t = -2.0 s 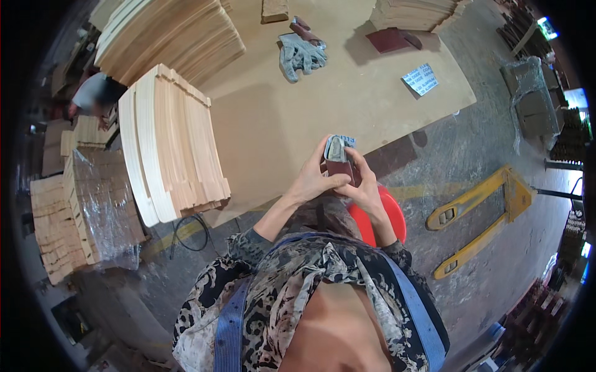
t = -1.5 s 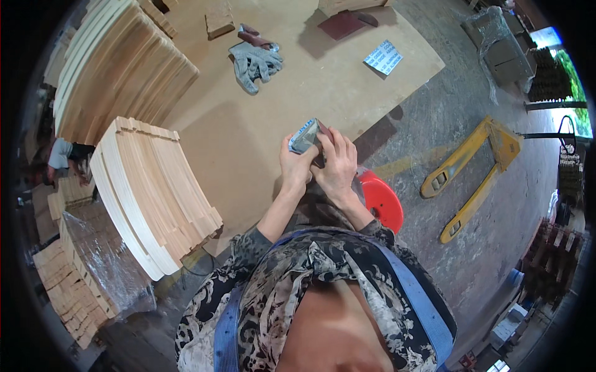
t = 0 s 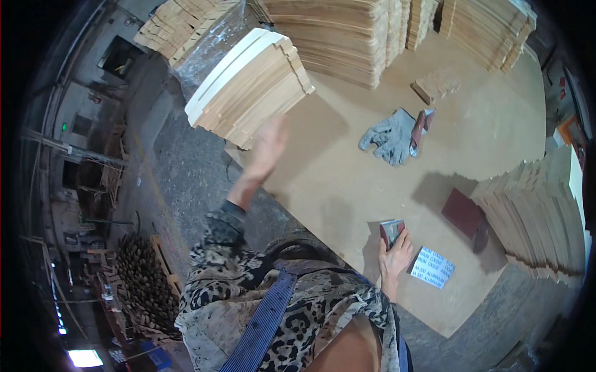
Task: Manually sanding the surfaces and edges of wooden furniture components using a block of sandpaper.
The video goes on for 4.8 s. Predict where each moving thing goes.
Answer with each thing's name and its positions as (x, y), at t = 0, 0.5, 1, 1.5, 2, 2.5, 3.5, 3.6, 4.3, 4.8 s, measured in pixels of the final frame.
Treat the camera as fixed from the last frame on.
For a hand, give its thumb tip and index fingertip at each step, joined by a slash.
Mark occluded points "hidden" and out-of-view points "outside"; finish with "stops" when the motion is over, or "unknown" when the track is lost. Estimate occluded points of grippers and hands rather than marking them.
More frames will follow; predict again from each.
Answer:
maroon sandpaper-wrapped sanding block: (392, 233) (393, 239) (385, 264) (355, 266) (324, 216) (363, 217) (361, 253) (306, 247) (348, 257) (372, 231)
curved notched wooden slat: (231, 73) (227, 69) (329, 140) (361, 223) (359, 223) (351, 225) (330, 245) (338, 242) (327, 237) (335, 216)
left hand: (286, 135)/(285, 119) (213, 100)/(208, 85) (291, 158)/(295, 148) (308, 223)/(307, 212) (307, 227)/(315, 226) (309, 227)/(320, 222) (287, 232)/(290, 231) (288, 230)/(292, 229) (293, 233)/(294, 228) (292, 222)/(296, 215)
right hand: (382, 243)/(407, 230) (385, 249)/(408, 235) (373, 265)/(401, 267) (348, 271)/(371, 268) (320, 224)/(328, 218) (356, 222)/(365, 214) (349, 254)/(363, 252) (296, 254)/(306, 247) (335, 257)/(351, 255) (363, 231)/(373, 225)

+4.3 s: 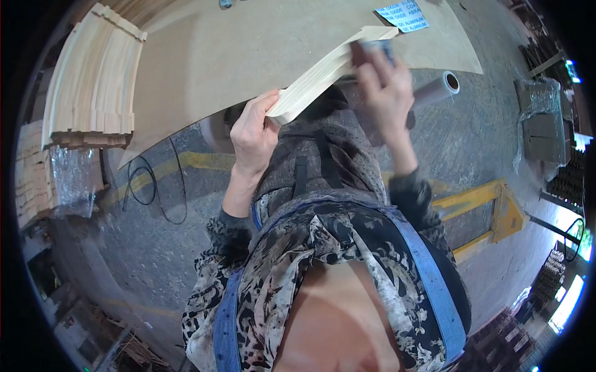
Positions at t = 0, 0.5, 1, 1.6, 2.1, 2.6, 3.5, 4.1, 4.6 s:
maroon sandpaper-wrapped sanding block: (371, 55) (352, 25) (368, 21) (422, 67) (445, 57) (452, 81) (457, 84) (433, 69) (450, 63)
curved notched wooden slat: (321, 77) (299, 65) (304, 71) (334, 42) (400, 41) (399, 59) (355, 32) (370, 17) outside
left hand: (283, 114)/(278, 96) (266, 116)/(262, 109) (249, 129)/(243, 123) (333, 61)/(323, 28) (399, 53)/(396, 35) (385, 54)/(404, 41) (378, 62)/(390, 61) (367, 26)/(375, 11) outside
right hand: (358, 73)/(369, 51) (344, 32)/(345, 22) (366, 22)/(372, 16) (420, 67)/(427, 58) (440, 54)/(450, 49) (458, 81)/(457, 71) (449, 109)/(450, 78) (433, 96)/(467, 56) (433, 70)/(450, 46)

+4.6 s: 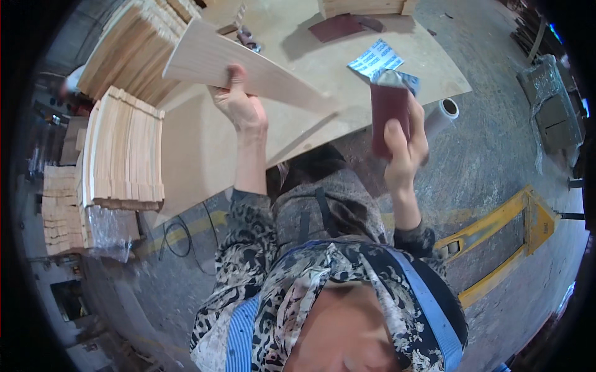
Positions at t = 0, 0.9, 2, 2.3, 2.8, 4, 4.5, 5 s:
maroon sandpaper-wrapped sanding block: (391, 113) (347, 97) (347, 104) (356, 95) (354, 105) (344, 82) (307, 80) (346, 77)
curved notched wooden slat: (250, 74) (303, 113) (321, 131) (319, 132) (266, 60) (253, 63) (242, 94) (254, 113)
left hand: (242, 66)/(228, 58) (271, 143)/(266, 135) (285, 169)/(283, 159) (288, 172)/(285, 162) (223, 36)/(218, 20) (205, 37)/(198, 35) (186, 95)/(185, 92) (188, 135)/(181, 130)
right hand: (372, 130)/(390, 94) (336, 105)/(344, 88) (340, 119)/(342, 101) (347, 109)/(349, 92) (352, 115)/(355, 98) (340, 85)/(344, 73) (321, 80)/(324, 67) (341, 81)/(342, 71)

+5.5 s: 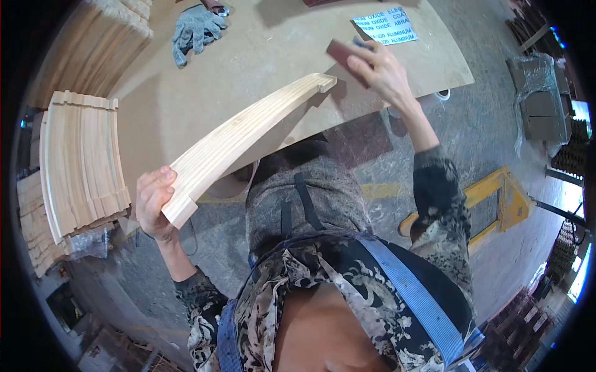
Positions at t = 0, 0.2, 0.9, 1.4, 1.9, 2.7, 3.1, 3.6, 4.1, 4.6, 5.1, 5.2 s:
maroon sandpaper-wrapped sanding block: (349, 60) (350, 68) (270, 93) (179, 125) (253, 92) (196, 141) (185, 121) (200, 131) (277, 123) (325, 84) (314, 81) (250, 131)
curved notched wooden slat: (242, 130) (235, 137) (221, 136) (189, 141) (212, 125) (230, 146) (227, 148) (238, 116) (242, 143) (262, 144) (259, 134) (265, 129)
left hand: (181, 192)/(167, 190) (187, 197)/(170, 193) (193, 150)/(181, 141) (208, 133)/(190, 121) (178, 151)/(168, 147) (203, 168)/(189, 167) (203, 155)/(188, 156) (180, 152)/(182, 144) (209, 189)/(205, 182) (237, 202)/(237, 197) (228, 186)/(232, 170) (232, 186)/(231, 170)
right hand: (346, 68)/(343, 51) (347, 72)/(341, 58) (270, 115)/(233, 43) (211, 155)/(182, 88) (241, 110)/(238, 76) (199, 147)/(199, 122) (191, 128)/(189, 104) (207, 141)/(197, 114) (269, 137)/(264, 113) (321, 96)/(322, 79) (305, 90)/(303, 76) (253, 145)/(245, 135)

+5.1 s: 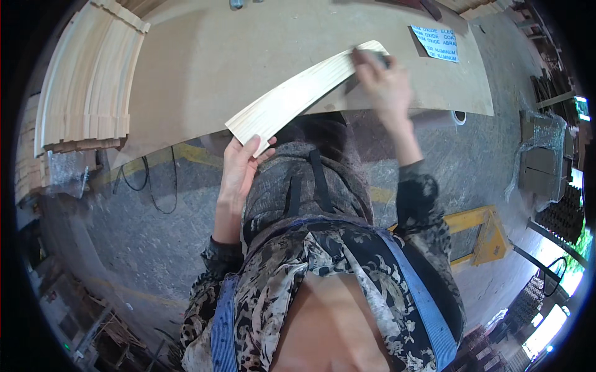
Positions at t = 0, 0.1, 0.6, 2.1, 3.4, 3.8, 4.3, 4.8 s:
maroon sandpaper-wrapped sanding block: (369, 62) (302, 82) (412, 57) (510, 124) (410, 131) (377, 113) (370, 108) (395, 121)
curved notched wooden slat: (300, 93) (306, 90) (315, 84) (383, 39) (156, 100) (156, 100) (147, 101) (147, 101)
curved notched wooden slat: (54, 70) (54, 70) (54, 70) (54, 70) (54, 70) (54, 70) (54, 70) (67, 49)
left hand: (252, 135)/(258, 122) (256, 136)/(256, 121) (254, 125)/(243, 107) (410, 67)/(428, 55) (179, 50)/(171, 42) (177, 56)/(167, 47) (118, 36)/(110, 20) (85, 54)/(68, 59)
right hand: (359, 67)/(360, 54) (299, 97)/(296, 84) (411, 55)/(408, 50) (502, 146)/(507, 109) (418, 145)/(414, 112) (382, 125)/(379, 96) (374, 117)/(370, 92) (401, 129)/(398, 105)

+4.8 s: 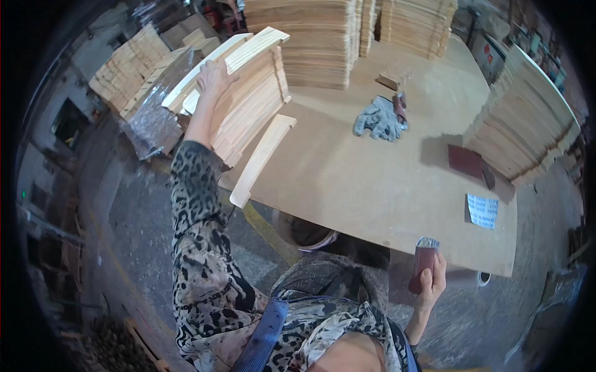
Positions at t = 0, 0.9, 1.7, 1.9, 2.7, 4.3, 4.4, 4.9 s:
maroon sandpaper-wrapped sanding block: (424, 265) (438, 294) (450, 253) (411, 225) (413, 242) (407, 259) (444, 247) (409, 212)
curved notched wooden slat: (235, 61) (425, 235) (416, 235) (429, 242) (435, 242) (448, 250) (436, 245) (433, 214)
left hand: (238, 76)/(223, 64) (364, 237)/(368, 211) (361, 231)/(363, 220) (357, 232)/(359, 222) (355, 235)/(360, 227) (379, 252)/(388, 245) (371, 244)/(378, 234) (356, 226)/(350, 209)
right hand: (425, 272)/(431, 254) (443, 296)/(446, 285) (448, 254)/(461, 245) (398, 238)/(411, 226) (417, 251)/(425, 242) (423, 263)/(432, 246) (431, 256)/(441, 242) (394, 228)/(410, 211)

